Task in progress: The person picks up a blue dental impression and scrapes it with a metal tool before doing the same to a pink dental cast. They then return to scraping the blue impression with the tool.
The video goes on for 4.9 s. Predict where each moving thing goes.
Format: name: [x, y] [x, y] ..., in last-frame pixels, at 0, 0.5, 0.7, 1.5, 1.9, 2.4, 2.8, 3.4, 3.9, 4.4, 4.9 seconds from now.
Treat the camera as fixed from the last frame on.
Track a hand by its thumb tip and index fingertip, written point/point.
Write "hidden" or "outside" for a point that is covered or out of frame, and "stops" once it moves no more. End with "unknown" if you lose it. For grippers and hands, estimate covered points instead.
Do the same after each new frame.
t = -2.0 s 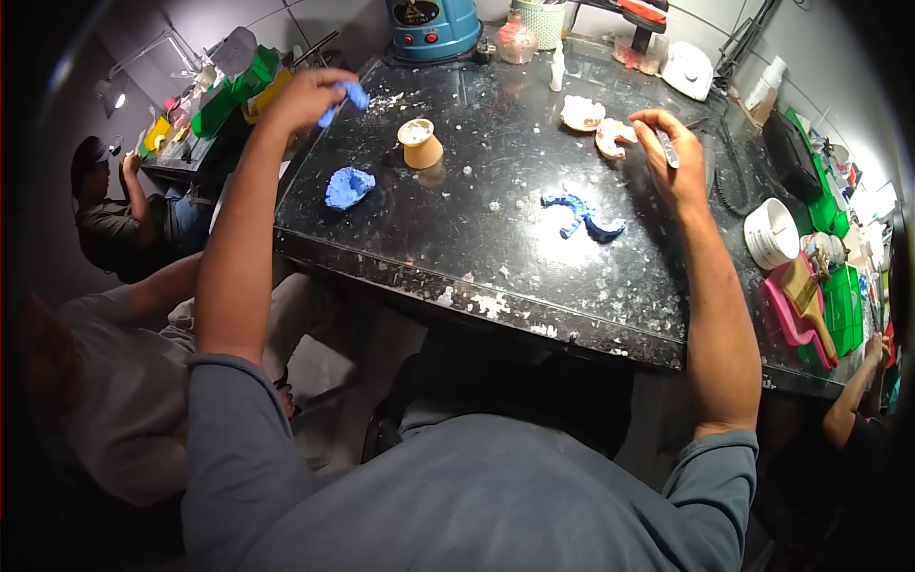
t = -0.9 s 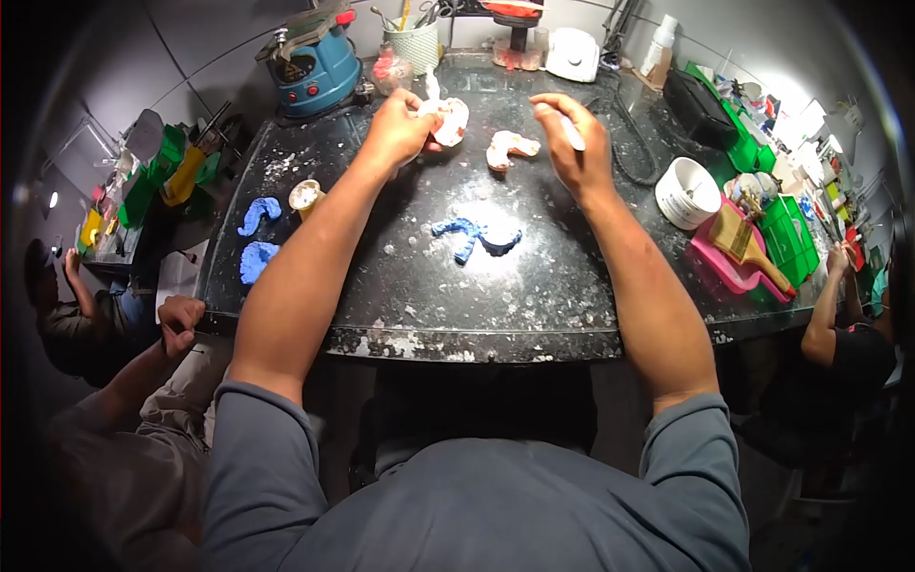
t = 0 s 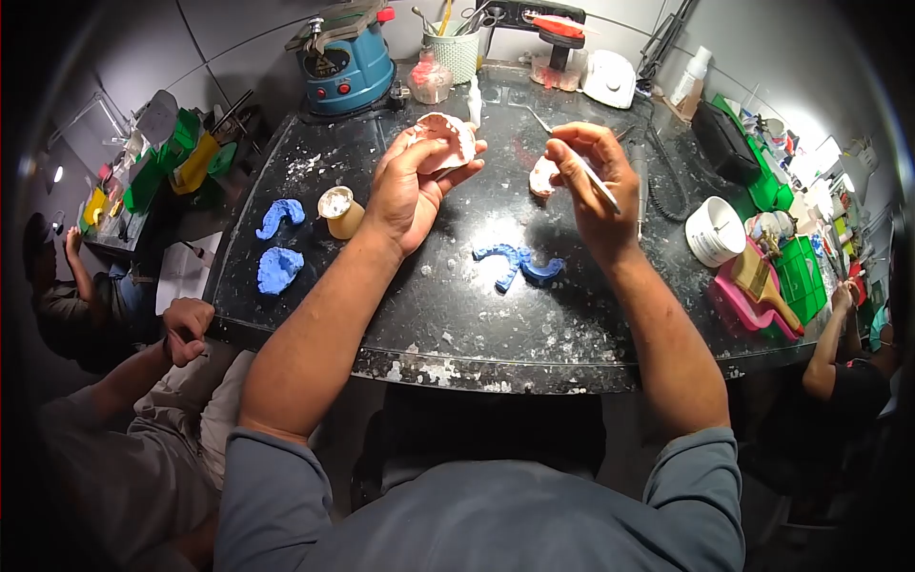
metal scalpel tool: [579, 162] [540, 182] [546, 197] [556, 182] [553, 184] [558, 176] [560, 179] [550, 189] [546, 192] [537, 193] [535, 194]
pink full-palate dental cast: [442, 143] [455, 147] [485, 152] [486, 159] [486, 160] [475, 153] [471, 150] stops
left hand: [444, 140]/[452, 117] [467, 148]/[469, 128] [476, 153]/[485, 140] [475, 159]/[487, 152] [475, 160]/[488, 152] [465, 153]/[480, 148] [461, 147]/[472, 140] [456, 150]/[469, 131] [458, 151]/[469, 129] [462, 155]/[470, 137] [455, 153]/[466, 132]
right hand: [555, 146]/[556, 135] [521, 186]/[519, 165] [521, 186]/[516, 166] [530, 182]/[529, 152] [526, 182]/[525, 154] [538, 173]/[531, 146] [536, 173]/[533, 149] [523, 175]/[528, 158] [523, 179]/[525, 157] [515, 188]/[514, 162] [516, 189]/[515, 165]

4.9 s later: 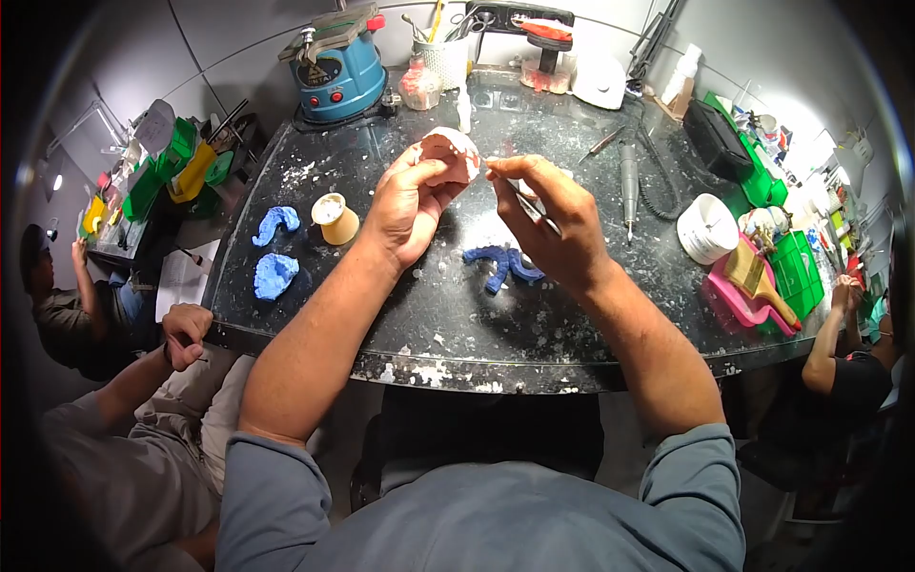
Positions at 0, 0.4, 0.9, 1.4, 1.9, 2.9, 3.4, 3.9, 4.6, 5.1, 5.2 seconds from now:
metal scalpel tool: [520, 196] [520, 196] [518, 196] [516, 192] [514, 190] [543, 169] [557, 159] [541, 179] [520, 177] [542, 189] [544, 193]
pink full-palate dental cast: [450, 154] [444, 154] [438, 152] [435, 150] [441, 152] [444, 195] [448, 205] stops
pink horseshoe dental cast: hidden hidden hidden hidden hidden [527, 178] [470, 140] [458, 141] [455, 160] [465, 167] [466, 167]
left hand: [442, 158]/[454, 137] [438, 157]/[445, 134] [434, 151]/[436, 132] [433, 151]/[428, 133] [434, 152]/[433, 130] [443, 183]/[430, 175] [469, 149]/[477, 138] [452, 143]/[465, 139] [447, 142]/[471, 136] [438, 141]/[481, 140] [440, 139]/[481, 138]
right hand: [501, 192]/[499, 168] [502, 192]/[502, 172] [503, 189]/[502, 172] [498, 188]/[498, 166] [496, 187]/[494, 161] [546, 169]/[554, 165] [531, 155]/[532, 110] [518, 165]/[524, 164] [512, 171]/[514, 161] [511, 171]/[514, 157] [507, 177]/[510, 161]

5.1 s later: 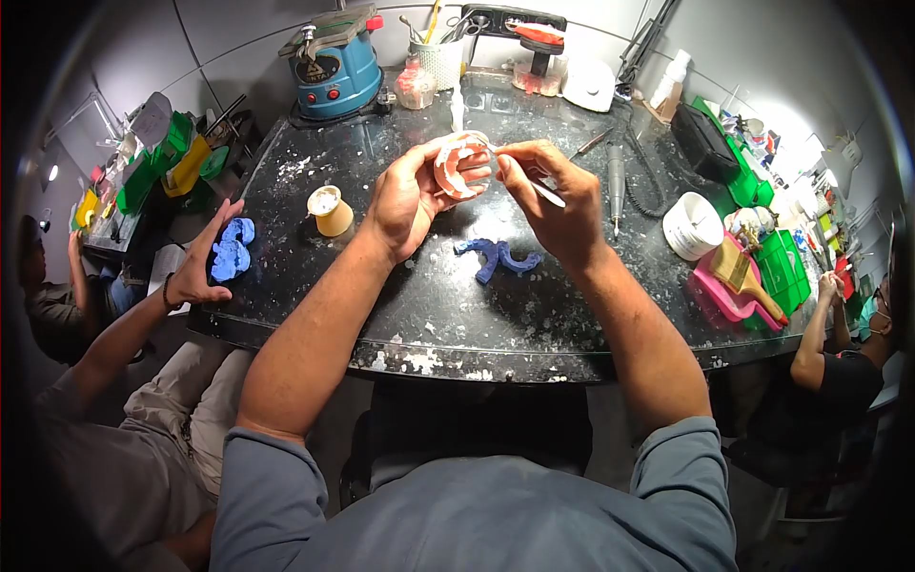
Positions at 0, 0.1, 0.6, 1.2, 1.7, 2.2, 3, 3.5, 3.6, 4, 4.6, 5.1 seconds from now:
metal scalpel tool: [532, 182] [533, 186] [510, 198] [509, 192] [518, 184] [508, 176] [490, 184] stops
pink horseshoe dental cast: [457, 162] [459, 161] [444, 155] [432, 147] [428, 146] [416, 155] [429, 150] [431, 153] stops
left hand: [433, 136]/[474, 136] [435, 134]/[474, 135] [418, 129]/[455, 126] [400, 125]/[441, 110] [400, 127]/[436, 109] [403, 137]/[395, 129] [422, 150]/[408, 130] [422, 151]/[408, 127] [421, 151]/[407, 128] [422, 152]/[409, 129] stops
right hand: [503, 165]/[506, 152] [498, 170]/[502, 155] [476, 191]/[481, 180] [490, 173]/[496, 179] [501, 165]/[506, 175] [489, 175]/[489, 154] [476, 180]/[471, 156] stops

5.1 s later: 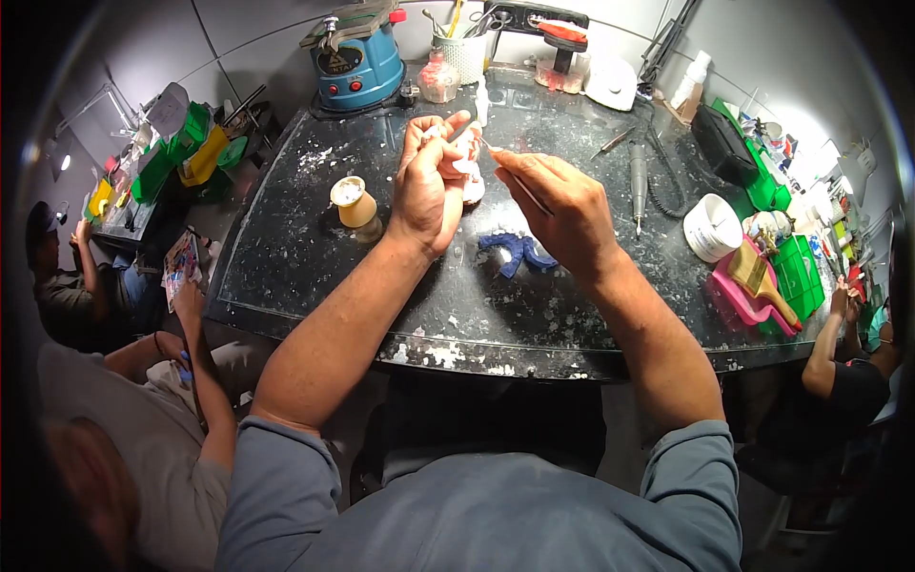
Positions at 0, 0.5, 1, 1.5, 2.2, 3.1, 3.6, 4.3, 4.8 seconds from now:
metal scalpel tool: [520, 183] [521, 182] [522, 181] [523, 182] [521, 184] [519, 183] [554, 185] [599, 142] [586, 132]
pink horseshoe dental cast: [460, 150] [461, 149] [460, 148] [444, 150] [463, 170] [463, 170] [460, 165] [208, 233] [244, 257]
left hand: [456, 148]/[443, 123] [454, 146]/[441, 119] [451, 142]/[438, 122] [393, 104]/[428, 119] [430, 117]/[485, 128] [438, 120]/[482, 126] [417, 113]/[477, 120] [185, 230]/[197, 216] [228, 235]/[236, 218]

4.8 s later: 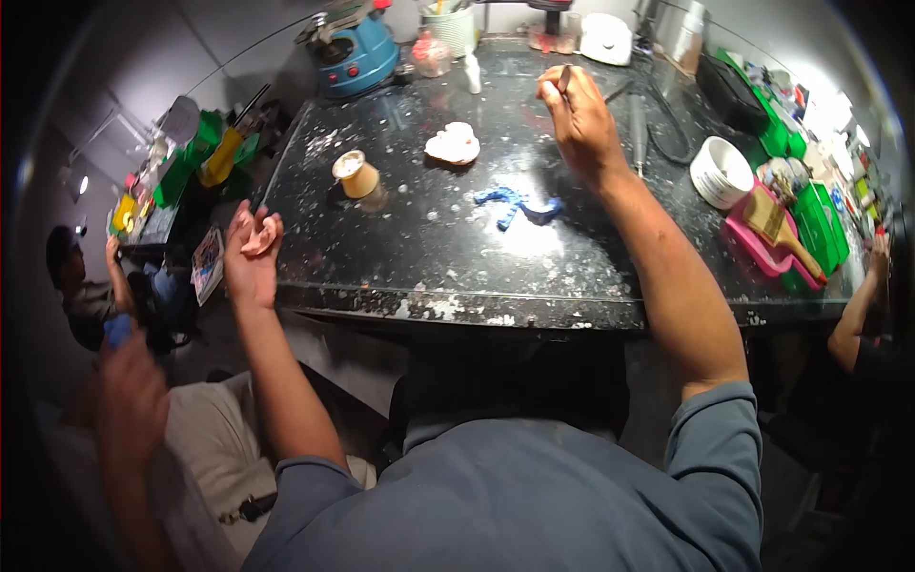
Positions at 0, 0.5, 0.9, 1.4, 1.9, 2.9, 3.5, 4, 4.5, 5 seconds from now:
metal scalpel tool: [565, 80] [442, 87] [280, 124] [379, 81] [473, 57] [656, 77] [645, 89] [584, 108] stops
pink full-palate dental cast: [453, 144] [419, 131] [286, 179] [284, 216] [257, 205] hidden hidden hidden hidden hidden
pink horseshoe dental cast: [259, 237] [308, 208] hidden hidden hidden hidden hidden hidden hidden hidden
small yellow cup: [355, 174] [355, 174] [355, 174] [355, 174] [355, 174] [562, 145] [554, 143] stops
blue horseshoe dental impression: [503, 200] [503, 200] [503, 200] [503, 200] [503, 200] [503, 200] [507, 202] [490, 114] [511, 97] [519, 105]
left hand: [242, 218]/[250, 203] [257, 215]/[288, 188] [251, 210]/[297, 167] [232, 233]/[268, 188] [214, 233]/[225, 189] [574, 161]/[555, 120] [487, 194]/[493, 170] [473, 92]/[482, 112] [481, 87]/[509, 84] [513, 100]/[521, 93]
right hand: [541, 87]/[539, 88] [425, 116]/[452, 111] [300, 154]/[322, 143] [278, 192]/[290, 177] [466, 71]/[471, 77] [628, 64]/[620, 66] [607, 71]/[602, 68] [553, 106]/[550, 85] [537, 116]/[541, 90] [538, 119]/[544, 93]

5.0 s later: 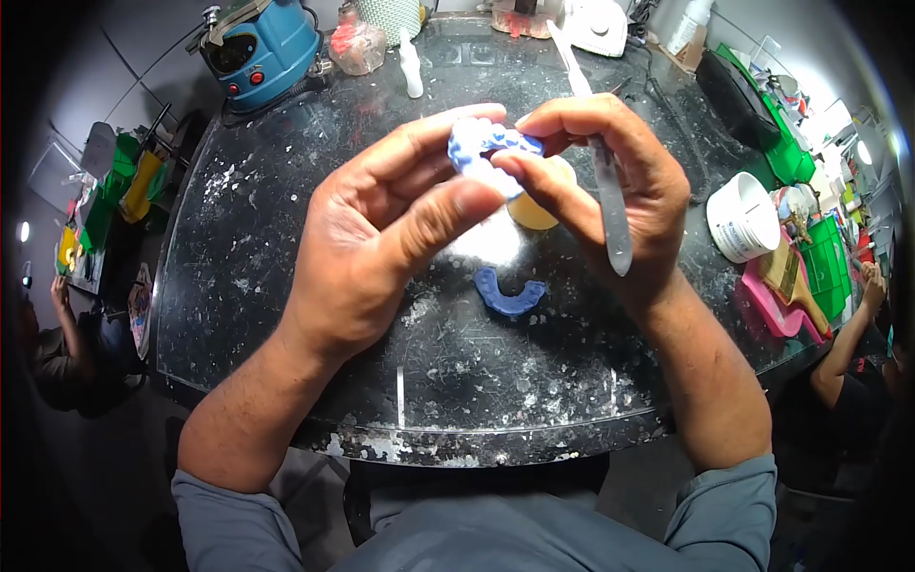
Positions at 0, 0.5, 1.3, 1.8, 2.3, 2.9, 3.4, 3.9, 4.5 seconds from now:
metal scalpel tool: [600, 157] [587, 160] [592, 167] [618, 163] [634, 161] [634, 164] [618, 152] [608, 153] [610, 168]
blue horseshoe dental impression: [483, 146] [468, 133] [470, 116] [470, 133] [487, 127] [491, 137] [489, 130] [490, 141] [442, 146]
left hand: [471, 166]/[486, 116] [409, 115]/[464, 111] [399, 114]/[469, 118] [370, 121]/[466, 89] [409, 142]/[474, 106] [410, 150]/[467, 113] [437, 169]/[453, 89] [449, 179]/[464, 97] [438, 206]/[396, 89]
right hand: [518, 169]/[532, 120] [508, 165]/[517, 120] [511, 169]/[523, 128] [515, 180]/[548, 132] [519, 174]/[561, 123] [516, 174]/[558, 128] [537, 142]/[551, 96] [532, 149]/[544, 104] [523, 197]/[526, 131]

